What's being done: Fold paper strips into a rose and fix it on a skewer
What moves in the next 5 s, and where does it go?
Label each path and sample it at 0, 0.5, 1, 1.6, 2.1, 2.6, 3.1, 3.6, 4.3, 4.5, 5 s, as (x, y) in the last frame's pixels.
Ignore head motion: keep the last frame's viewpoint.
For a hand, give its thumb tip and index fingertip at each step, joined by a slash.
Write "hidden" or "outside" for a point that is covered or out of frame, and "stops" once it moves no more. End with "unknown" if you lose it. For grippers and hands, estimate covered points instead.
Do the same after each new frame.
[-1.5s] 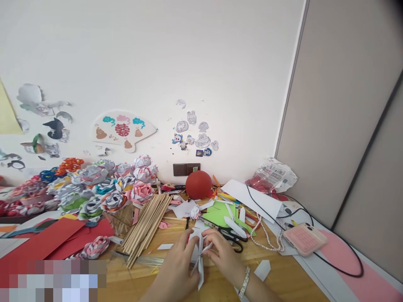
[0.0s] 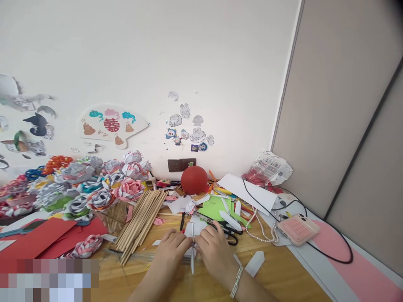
white folded paper flower: (193, 247) (193, 246) (195, 236) (195, 242) (190, 242) (196, 248) (197, 247) (197, 245) (196, 246) (195, 246) (195, 242)
left hand: (186, 245)/(189, 250) (189, 244)/(191, 249) (188, 237)/(183, 219) (193, 241)/(192, 241) (189, 240)/(184, 230) (190, 250)/(196, 247) (190, 251)/(193, 252) (184, 244)/(188, 249) (183, 255)/(190, 255) (181, 253)/(191, 250) (186, 242)/(183, 253)
right hand: (199, 243)/(196, 248) (197, 248)/(195, 246) (199, 239)/(198, 236) (205, 238)/(201, 227) (197, 257)/(193, 228) (200, 249)/(199, 249) (201, 243)/(199, 248) (203, 246)/(201, 249) (202, 246)/(200, 251) (202, 246)/(200, 251) (201, 243)/(201, 240)

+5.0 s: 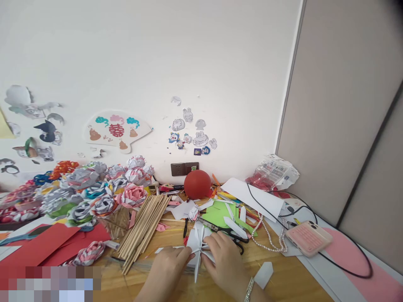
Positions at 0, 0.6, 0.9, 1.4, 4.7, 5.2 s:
white folded paper flower: (200, 250) (199, 248) (198, 250) (197, 246) (198, 271) (200, 256)
left hand: (190, 250)/(187, 262) (188, 256)/(193, 258) (180, 266)/(192, 262) (189, 248)/(180, 259) unknown
right hand: (206, 252)/(205, 249) (206, 248)/(205, 255) (203, 254)/(203, 260) (207, 246)/(210, 253) (210, 268)/(209, 267) (208, 260)/(203, 250)

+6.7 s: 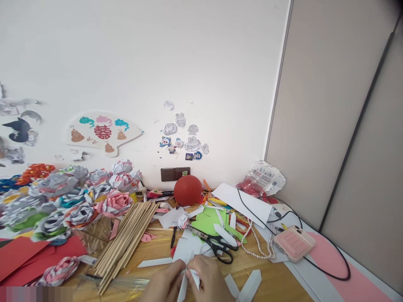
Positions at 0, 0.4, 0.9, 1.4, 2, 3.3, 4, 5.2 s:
white folded paper flower: (186, 272) (185, 265) (184, 263) (185, 260) (183, 254) (188, 261) (181, 267) (184, 263)
left hand: (185, 272)/(186, 286) (184, 268)/(186, 277) (183, 269)/(185, 279) (181, 267)/(184, 271) (178, 258)/(176, 262) (181, 261)/(183, 258) (180, 258)/(180, 249) (185, 266)/(183, 261)
right hand: (189, 273)/(187, 278) (188, 273)/(189, 249) (192, 269)/(188, 261) (191, 265)/(191, 263) (194, 252)/(194, 254) (191, 257)/(192, 256) (188, 271)/(185, 253) (191, 264)/(186, 263)

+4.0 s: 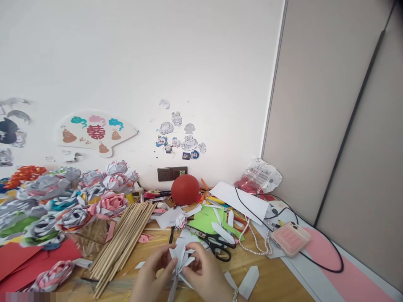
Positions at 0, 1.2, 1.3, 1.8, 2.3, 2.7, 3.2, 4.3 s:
left hand: (178, 258)/(178, 249) (183, 266)/(181, 260) (183, 267)/(181, 261) (180, 267)/(180, 260) (175, 269)/(179, 268) (172, 273)/(179, 275) (173, 279)/(180, 276) (181, 271)/(181, 275)
right hand: (186, 270)/(183, 252) (189, 263)/(184, 263) (188, 263)/(185, 264) (188, 259)/(187, 265) (188, 262)/(186, 268) (191, 264)/(186, 270) (194, 266)/(187, 271) (187, 271)/(188, 273)

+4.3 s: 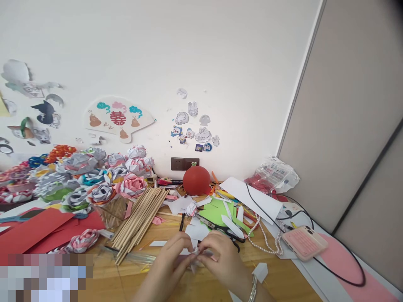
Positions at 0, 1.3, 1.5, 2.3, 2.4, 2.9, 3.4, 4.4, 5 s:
white folded paper flower: (195, 253) (191, 276) (192, 275) (192, 274) (191, 274) (192, 272) (193, 262) (201, 246) (196, 242)
left hand: (193, 254)/(192, 257) (188, 266)/(190, 266) (188, 264)/(188, 267) (196, 257)/(187, 259) (195, 256)/(187, 257) (194, 256)/(186, 257) (191, 250)/(186, 251) (188, 255)/(189, 268) (188, 246)/(186, 247)
right hand: (198, 255)/(198, 256) (197, 261)/(197, 261) (197, 266)/(198, 260) (199, 261)/(189, 267) (199, 262)/(190, 269) (200, 266)/(190, 270) (206, 254)/(193, 253) (210, 241)/(205, 233) (214, 234)/(211, 228)

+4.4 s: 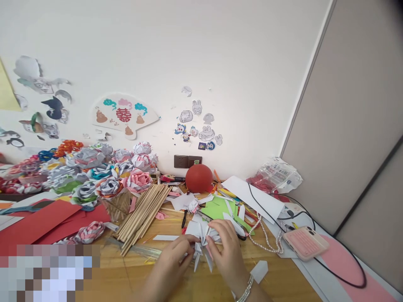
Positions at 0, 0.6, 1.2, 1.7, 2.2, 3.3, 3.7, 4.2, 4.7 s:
white folded paper flower: (203, 242) (198, 237) (199, 234) (198, 250) (200, 246) (199, 280) (198, 278) (197, 273) (196, 273)
left hand: (190, 250)/(191, 261) (190, 241)/(189, 242) (195, 253)/(198, 253) (194, 246)/(198, 239) (192, 248)/(198, 249) (202, 267)/(191, 262) (199, 260)/(189, 260) (193, 262)/(191, 260) (199, 251)/(196, 252)
right hand: (212, 236)/(207, 229) (216, 230)/(213, 225) (211, 227)/(210, 232) (202, 243)/(199, 238) (202, 245)/(200, 244) (199, 264)/(201, 257) (200, 261)/(202, 257) (199, 258)/(201, 259) (198, 261)/(199, 259)

